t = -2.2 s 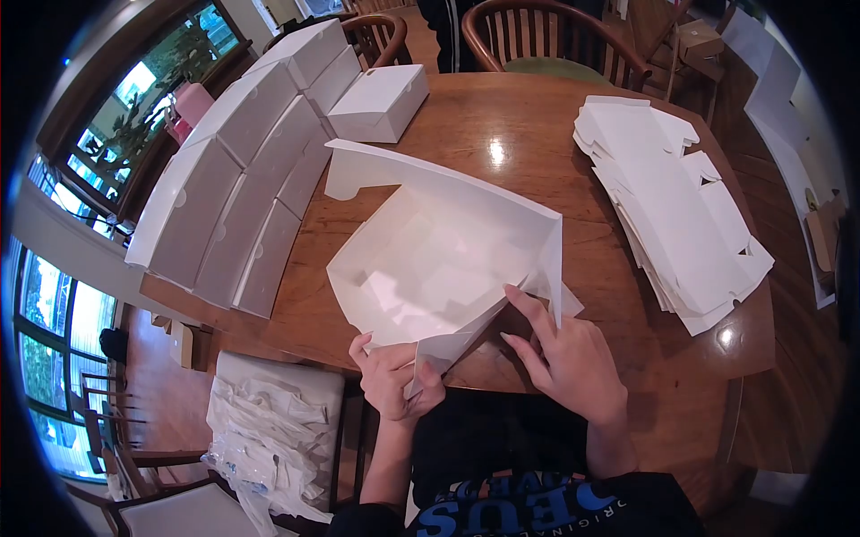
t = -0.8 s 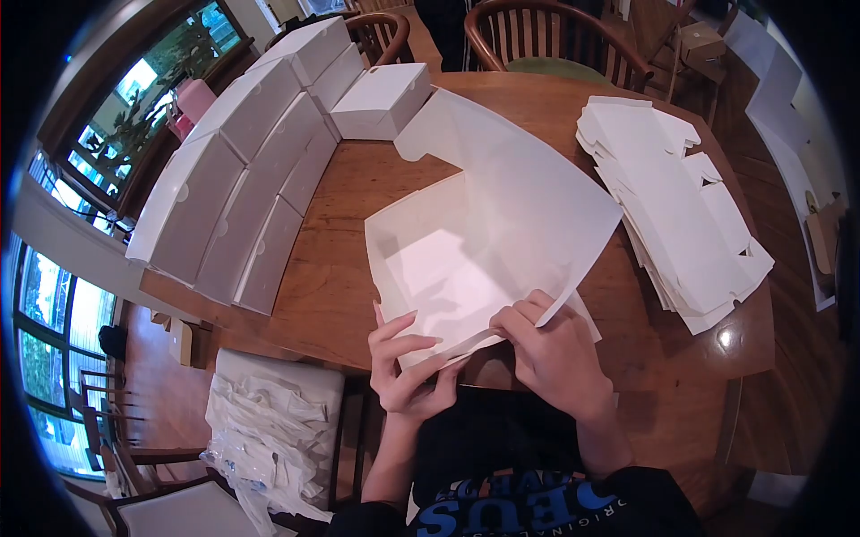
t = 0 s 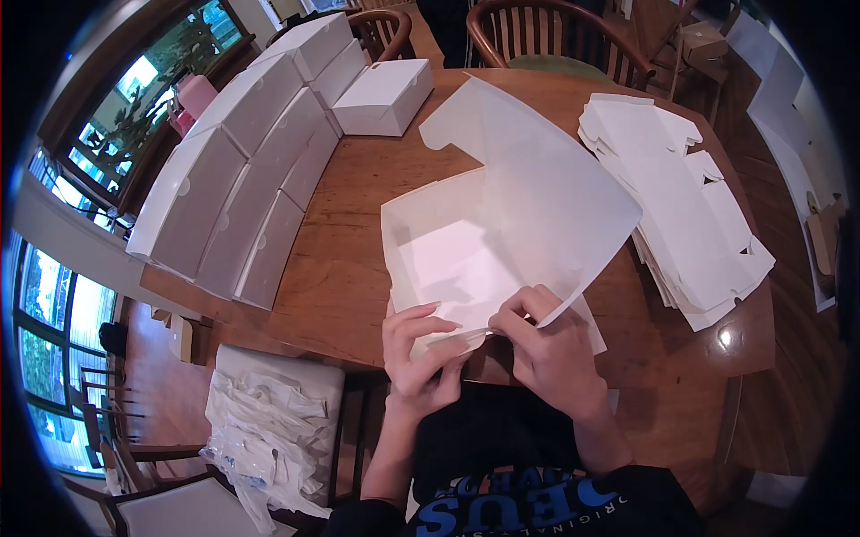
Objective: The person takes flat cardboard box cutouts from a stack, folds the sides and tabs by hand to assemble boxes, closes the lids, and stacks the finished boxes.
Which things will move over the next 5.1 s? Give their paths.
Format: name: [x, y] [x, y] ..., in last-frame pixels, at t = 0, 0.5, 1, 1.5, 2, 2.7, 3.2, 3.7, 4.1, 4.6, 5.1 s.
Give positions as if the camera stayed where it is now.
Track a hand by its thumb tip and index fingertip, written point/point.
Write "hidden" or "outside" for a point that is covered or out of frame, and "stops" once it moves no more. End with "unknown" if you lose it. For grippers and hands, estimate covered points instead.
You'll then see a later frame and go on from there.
white cardboard box: [494, 235] [511, 232] [515, 229] [514, 234] [511, 233] [511, 230] [513, 232] [506, 243] [526, 246] [533, 245] [517, 246]
left hand: [465, 341]/[455, 344] [452, 341]/[451, 340] [453, 339]/[460, 334] [460, 339]/[467, 338] [456, 346]/[460, 342] [473, 343]/[480, 338] [479, 336]/[470, 335] [472, 336]/[481, 318] [467, 351]/[493, 343] [475, 348]/[503, 333] [475, 358]/[509, 340]
right hand: [512, 335]/[500, 324] [516, 337]/[502, 329] [520, 331]/[504, 322] [521, 334]/[515, 329] [520, 341]/[513, 331] [512, 341]/[510, 328] [516, 363]/[515, 308] [571, 432]/[565, 425] [591, 350]/[575, 344] [560, 335]/[575, 329] [554, 341]/[562, 334]

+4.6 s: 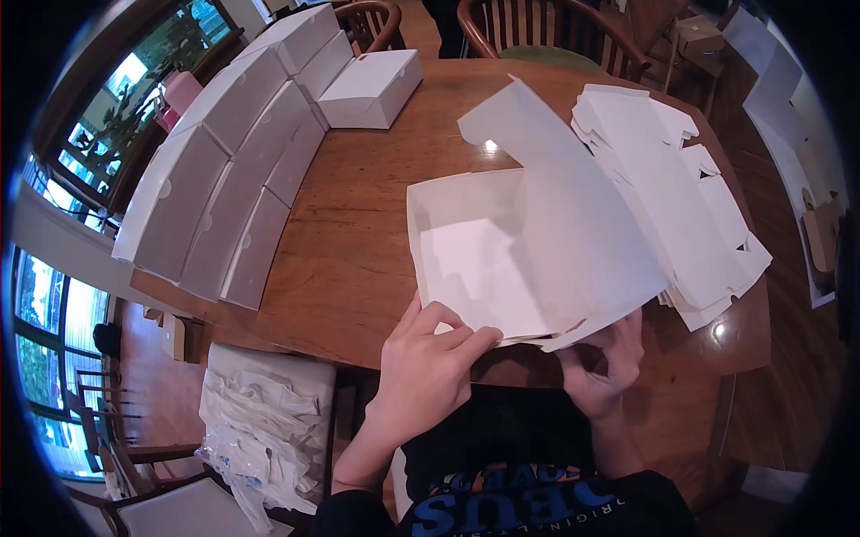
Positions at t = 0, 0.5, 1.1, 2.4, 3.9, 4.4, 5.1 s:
white cardboard box: [524, 242] [507, 243] [513, 244] [485, 242] [492, 229] [503, 293] [509, 308]
left hand: [464, 349]/[492, 334] [464, 359]/[498, 341] [465, 360]/[499, 341] [468, 349]/[498, 324] [499, 356]/[527, 321] [384, 308]/[273, 260] [395, 308]/[400, 275]
right hand: [552, 335]/[567, 330] [546, 341]/[553, 335] [552, 339]/[563, 333] [534, 343]/[523, 329] [541, 334]/[533, 315] [637, 357]/[592, 312] [620, 318]/[616, 301]

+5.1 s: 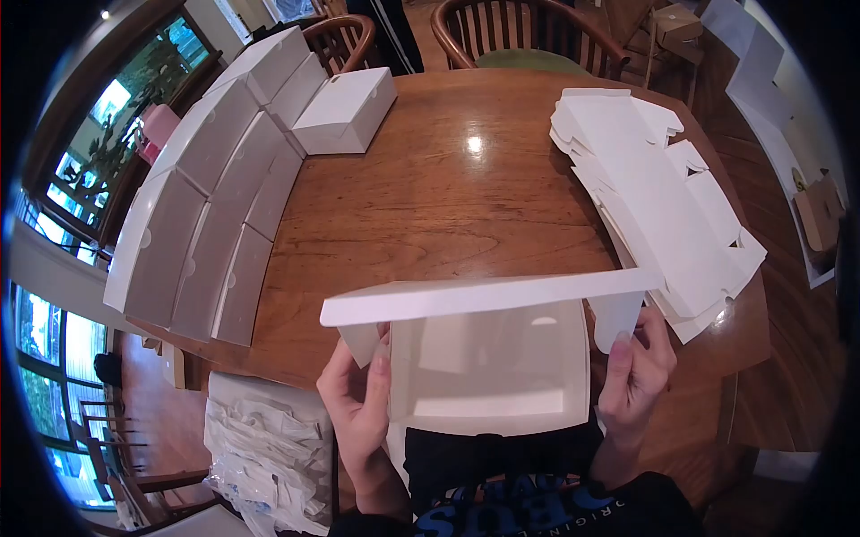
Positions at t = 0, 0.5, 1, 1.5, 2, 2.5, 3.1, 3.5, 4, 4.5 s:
white cardboard box: [490, 342] [491, 341] [485, 351] [487, 368] [484, 366] [503, 343] stops
left hand: [376, 349]/[380, 315] [377, 364]/[351, 340] [385, 372]/[356, 347] [413, 357]/[386, 306] [454, 436]/[382, 326] [384, 392]/[399, 326] [410, 392]/[409, 339] [409, 395]/[434, 356] [415, 394]/[445, 375] [417, 407]/[444, 383]
right hand: [607, 342]/[602, 324] [573, 360]/[589, 315] [566, 376]/[580, 338] [565, 382]/[594, 325] [569, 383]/[591, 326] [555, 391]/[578, 325] [551, 423]/[584, 332] [560, 394]/[582, 333] [564, 398]/[566, 358] [568, 397]/[556, 371]

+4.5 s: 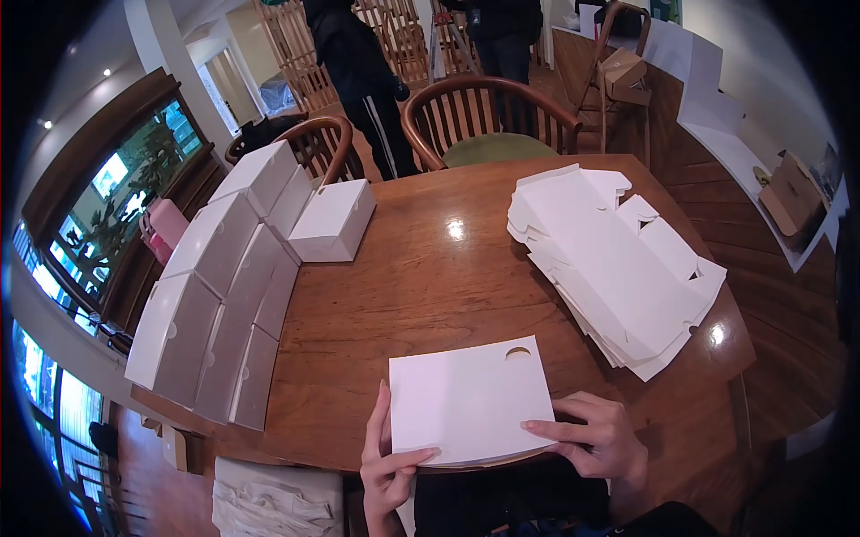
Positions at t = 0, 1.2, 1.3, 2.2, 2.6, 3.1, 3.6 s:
white cardboard box: [470, 403] [470, 401] [470, 400] [379, 306] [314, 180] [317, 196] [318, 199]
left hand: [413, 464]/[434, 446] [432, 453]/[434, 443] [435, 453]/[435, 445] [382, 389]/[324, 311] [316, 196]/[277, 182] [336, 210]/[289, 197] [498, 241]/[485, 209]
right hand: [544, 445]/[525, 424] [530, 451]/[521, 443] [530, 447]/[520, 442] [560, 367]/[557, 346] [547, 385]/[541, 377] [534, 397]/[528, 389] [534, 403]/[531, 396]

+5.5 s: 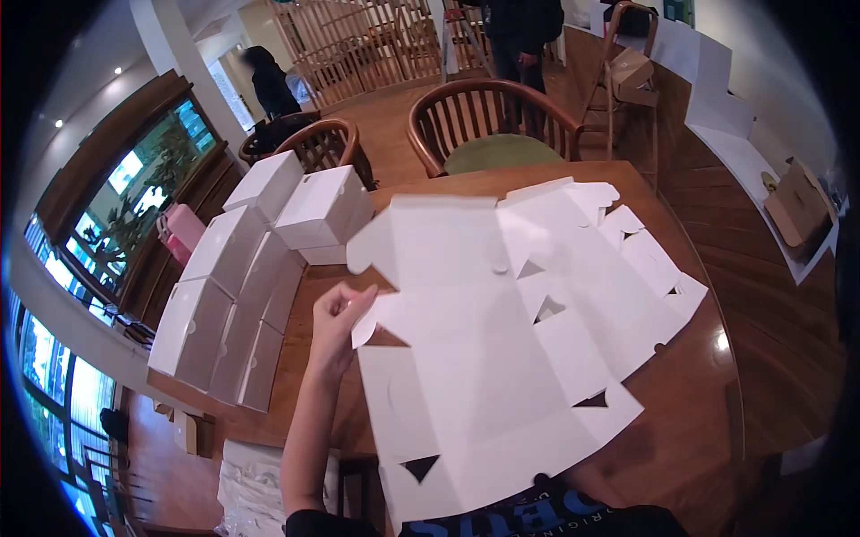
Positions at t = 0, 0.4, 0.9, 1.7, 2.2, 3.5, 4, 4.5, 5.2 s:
white cardboard box cutout: [477, 356] [419, 359] [401, 357] [409, 346] [404, 345] [419, 356] [425, 357] [421, 354] [414, 359]
left hand: [370, 286]/[365, 300] [320, 371]/[312, 353] [338, 400]/[310, 376] [411, 434]/[411, 422] [407, 406]/[412, 396] [445, 411]/[454, 401] [454, 409]/[463, 402] [439, 429]/[435, 393] [384, 444]/[397, 435]
right hand: [497, 415]/[504, 390] [496, 404]/[498, 378] [498, 394]/[501, 393] [491, 408]/[487, 358] [496, 406]/[489, 393] [485, 398]/[485, 393] [489, 407]/[480, 403] [487, 405]/[478, 399] [500, 408]/[479, 398]

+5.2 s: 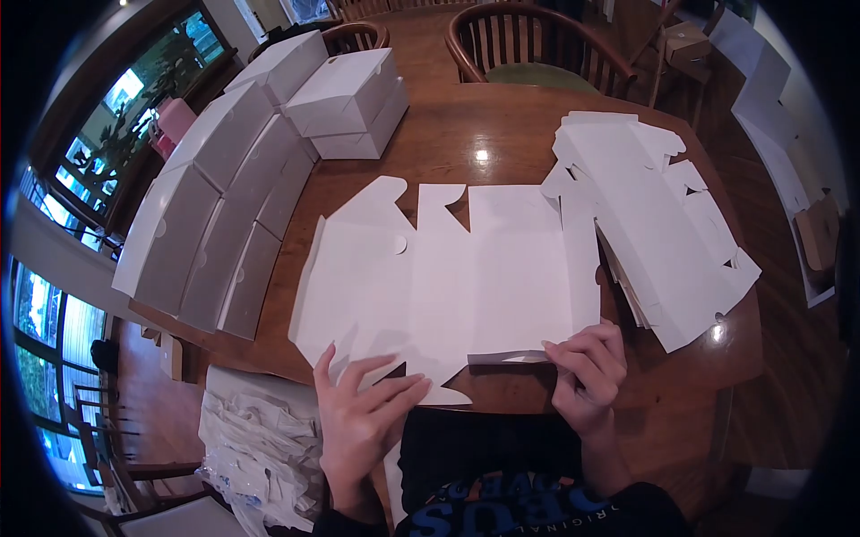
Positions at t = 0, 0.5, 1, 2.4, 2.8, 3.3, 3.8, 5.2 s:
white cardboard box cutout: [450, 282] [471, 260] [469, 259] [470, 267] [463, 265] [467, 260] [463, 257] [471, 261]
left hand: [408, 394]/[428, 384] [461, 371]/[465, 365] [456, 380]/[470, 366] [400, 361]/[385, 335] [429, 367]/[396, 331] [434, 354]/[437, 336] [429, 342]/[433, 335] [462, 348]/[476, 339]
right hand: [561, 359]/[545, 344] [559, 363]/[542, 346] [561, 361]/[543, 347] [553, 357]/[533, 350] [554, 357]/[535, 351] [553, 356]/[536, 350] [554, 357]/[538, 349] [546, 371]/[525, 354]

